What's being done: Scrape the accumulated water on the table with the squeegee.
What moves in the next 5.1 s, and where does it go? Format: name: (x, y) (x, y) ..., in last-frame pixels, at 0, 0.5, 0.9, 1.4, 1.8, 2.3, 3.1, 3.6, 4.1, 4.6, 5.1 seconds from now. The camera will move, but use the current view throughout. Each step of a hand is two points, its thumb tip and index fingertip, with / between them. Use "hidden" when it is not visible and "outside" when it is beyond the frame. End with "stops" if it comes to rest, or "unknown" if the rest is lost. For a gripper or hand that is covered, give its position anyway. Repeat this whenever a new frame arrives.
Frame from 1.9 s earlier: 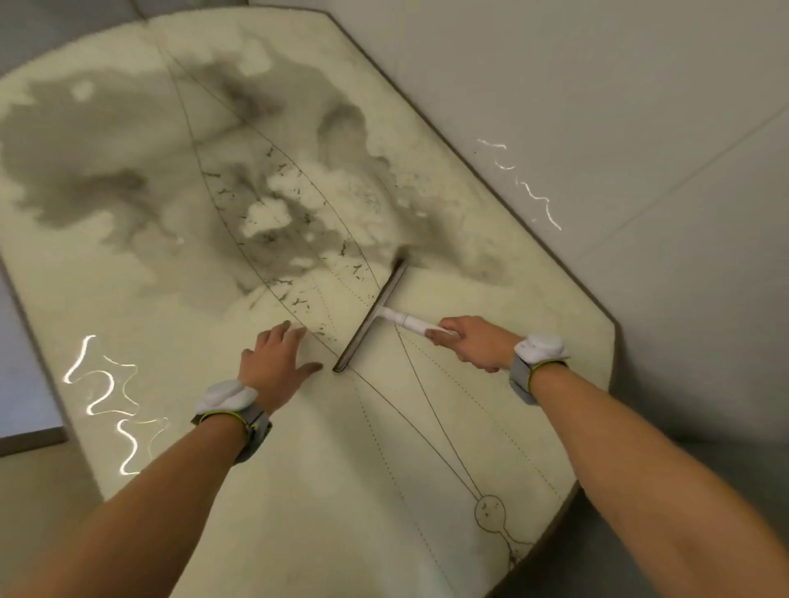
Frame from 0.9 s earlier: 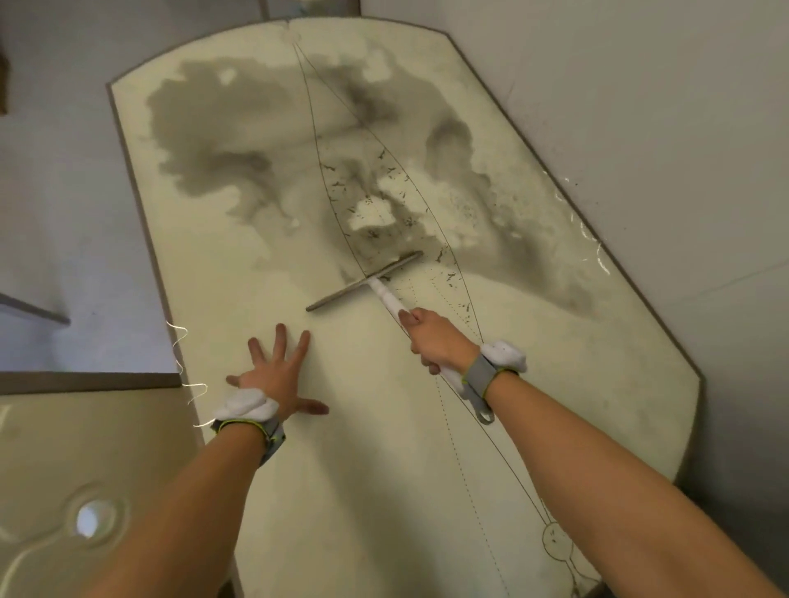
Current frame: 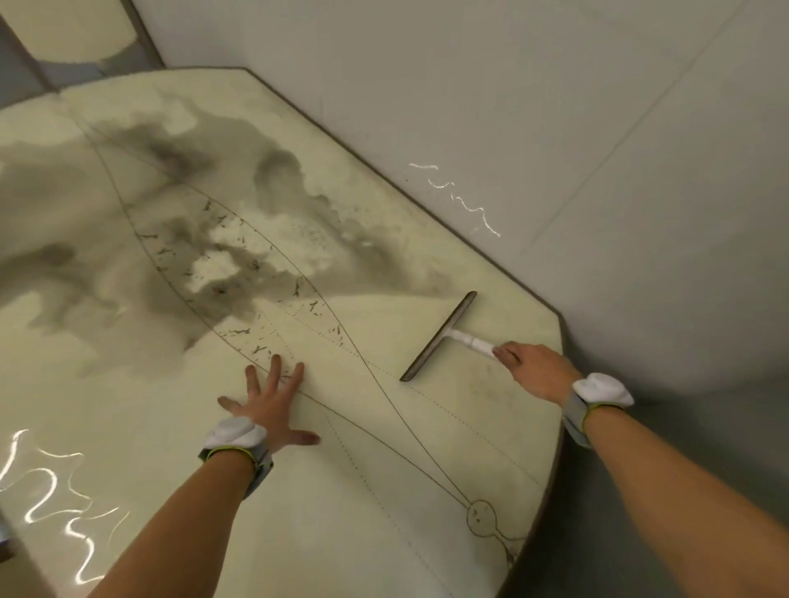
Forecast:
white-handled squeegee: (464, 338) (357, 336) (455, 330) (296, 334) (408, 317) (453, 304) (384, 282) (464, 300) (460, 271) (487, 309) (421, 338)
left hand: (323, 441)/(299, 363) (314, 430)/(288, 361) (317, 420)/(292, 349) (233, 369)/(216, 343) (301, 371)/(285, 330) (358, 390)/(342, 325) (331, 366)/(307, 309) (349, 374)/(332, 314) (347, 381)/(335, 317) (352, 412)/(337, 337) (351, 415)/(340, 341)
right hand: (497, 347)/(501, 362) (393, 334)/(408, 340) (489, 334)/(496, 345) (325, 325)/(344, 329) (443, 320)/(454, 329) (484, 309)/(490, 320) (415, 277)/(428, 289) (487, 318)/(491, 334) (449, 281)/(447, 289) (478, 324)/(476, 338) (404, 346)/(404, 361)

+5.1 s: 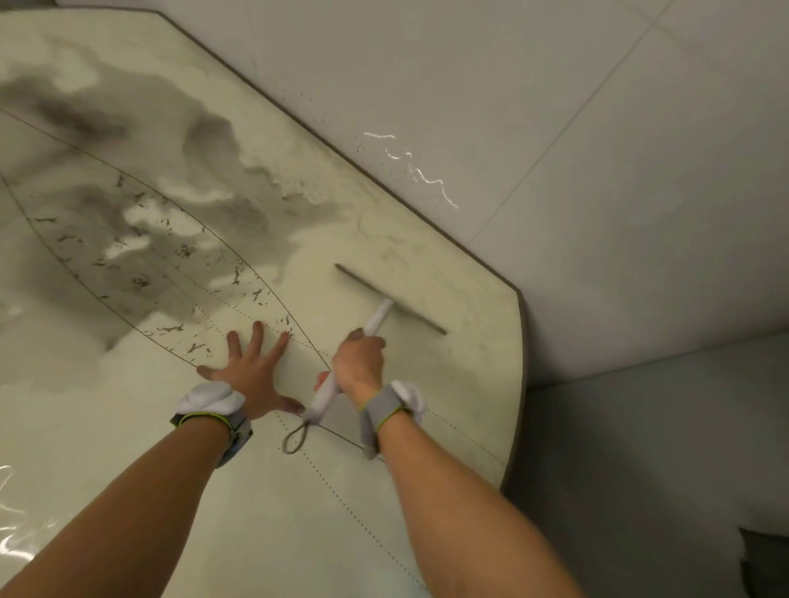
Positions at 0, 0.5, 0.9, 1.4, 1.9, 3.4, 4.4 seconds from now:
white-handled squeegee: (376, 321) (487, 325) (415, 340) (379, 313) (225, 297) (411, 251) (233, 369)
left hand: (305, 407)/(288, 330) (305, 410)/(285, 344) (293, 394)/(272, 341) (240, 375)/(223, 338) (159, 376)/(141, 348) (277, 326)/(253, 289) (145, 454)/(117, 419)
right hand: (358, 330)/(360, 346) (506, 349)/(501, 362) (441, 343)/(461, 363) (410, 316)/(429, 328) (249, 291)/(280, 299) (437, 251)/(449, 261) (272, 377)/(288, 382)

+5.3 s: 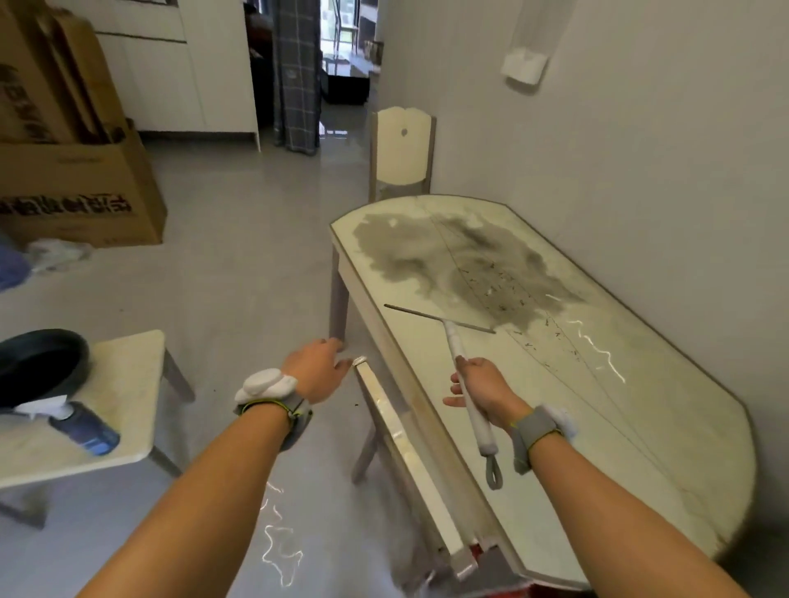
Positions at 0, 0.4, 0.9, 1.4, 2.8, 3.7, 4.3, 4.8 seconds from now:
white-handled squeegee: (456, 346) (410, 319) (379, 231) (376, 208) (378, 209) (396, 219) (396, 237) (388, 244)
left hand: (350, 356)/(341, 342) (324, 335)/(319, 323) (324, 233)/(320, 230) (334, 209)/(335, 207) (337, 218)/(339, 216) (341, 223)/(343, 219) (340, 228)/(343, 223) (343, 230)/(346, 225)
right hand: (458, 357)/(453, 370) (410, 333)/(408, 343) (382, 241)/(382, 248) (386, 211)/(388, 219) (395, 208)/(394, 216) (417, 216)/(415, 222) (416, 228)/(414, 234) (402, 237)/(400, 242)

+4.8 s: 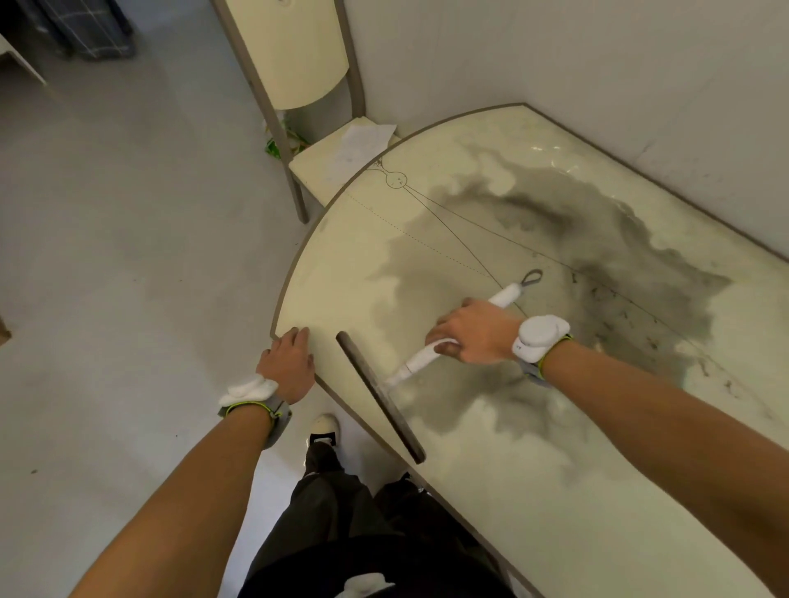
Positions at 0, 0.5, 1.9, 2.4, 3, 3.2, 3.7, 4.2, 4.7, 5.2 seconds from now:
white-handled squeegee: (413, 366) (489, 345) (460, 191) (451, 119) (495, 122) (490, 110) (484, 169) (522, 158) (554, 116) (538, 158)
left hand: (309, 354)/(303, 328) (336, 351)/(331, 323) (370, 195)/(375, 176) (391, 205)/(389, 170) (413, 208)/(412, 166) (411, 212)/(411, 168) (413, 206)/(409, 161) (421, 164)/(428, 152) (463, 176)/(463, 157) (463, 166)/(466, 151)
right hand: (436, 344)/(428, 341) (524, 322)/(513, 320) (478, 213)/(480, 211) (461, 134)/(464, 129) (501, 143)/(508, 137) (492, 126)/(494, 127) (488, 192)/(496, 181) (525, 182)/(529, 184) (541, 132)/(541, 138) (528, 178)/(544, 176)

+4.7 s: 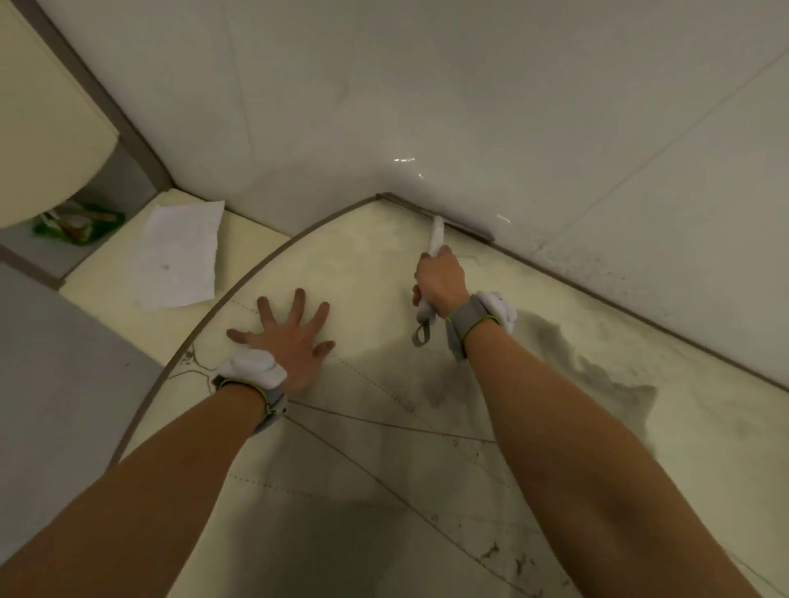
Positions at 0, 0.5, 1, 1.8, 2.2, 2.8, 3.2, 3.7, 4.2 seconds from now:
white-handled squeegee: (436, 237) (433, 317) (444, 272) (442, 398) (508, 298) (499, 363) (520, 397) (587, 320) (565, 397)
left hand: (333, 341)/(326, 304) (330, 330)/(329, 297) (328, 330)/(329, 299) (328, 344)/(330, 319) (344, 341)/(331, 314) (346, 350)/(340, 332) (402, 352)/(395, 325) (443, 325)/(434, 301) (422, 361)/(413, 332)
right hand: (425, 261)/(427, 264) (428, 357)/(445, 335) (439, 310)/(453, 295) (446, 454)/(461, 420) (500, 321)/(499, 324) (485, 411)/(504, 392) (502, 445)/(512, 425) (580, 342)/(573, 348) (549, 430)/(549, 428)

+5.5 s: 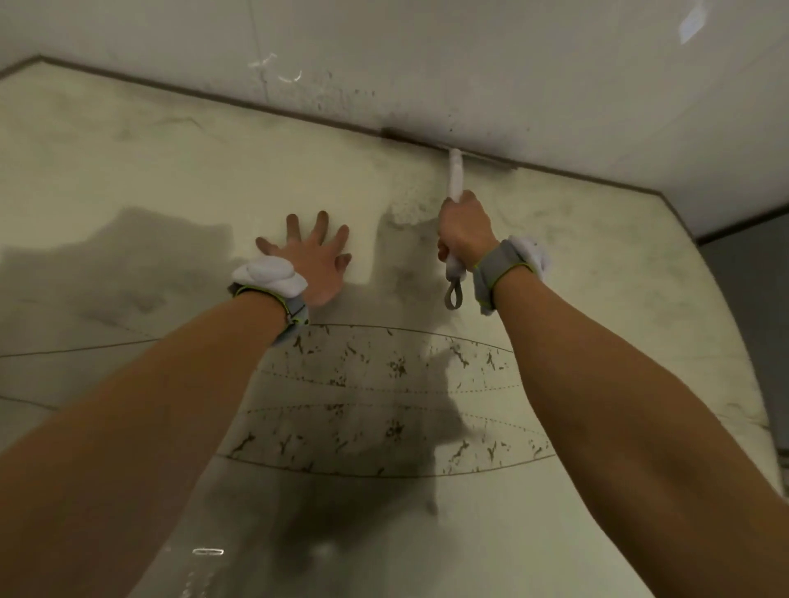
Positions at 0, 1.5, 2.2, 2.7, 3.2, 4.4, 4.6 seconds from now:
white-handled squeegee: (456, 175) (404, 303) (549, 275) (423, 379) (575, 447) outside outside
left hand: (344, 254)/(341, 226) (311, 257)/(305, 245) (347, 252)/(342, 231) (363, 323)/(362, 291) (341, 423)/(341, 377) outside/(235, 551) outside/(230, 555)
right hand: (449, 206)/(443, 214) (389, 355)/(404, 342) (522, 299)/(523, 307) (392, 429)/(396, 435) (544, 452)/(532, 468) outside outside

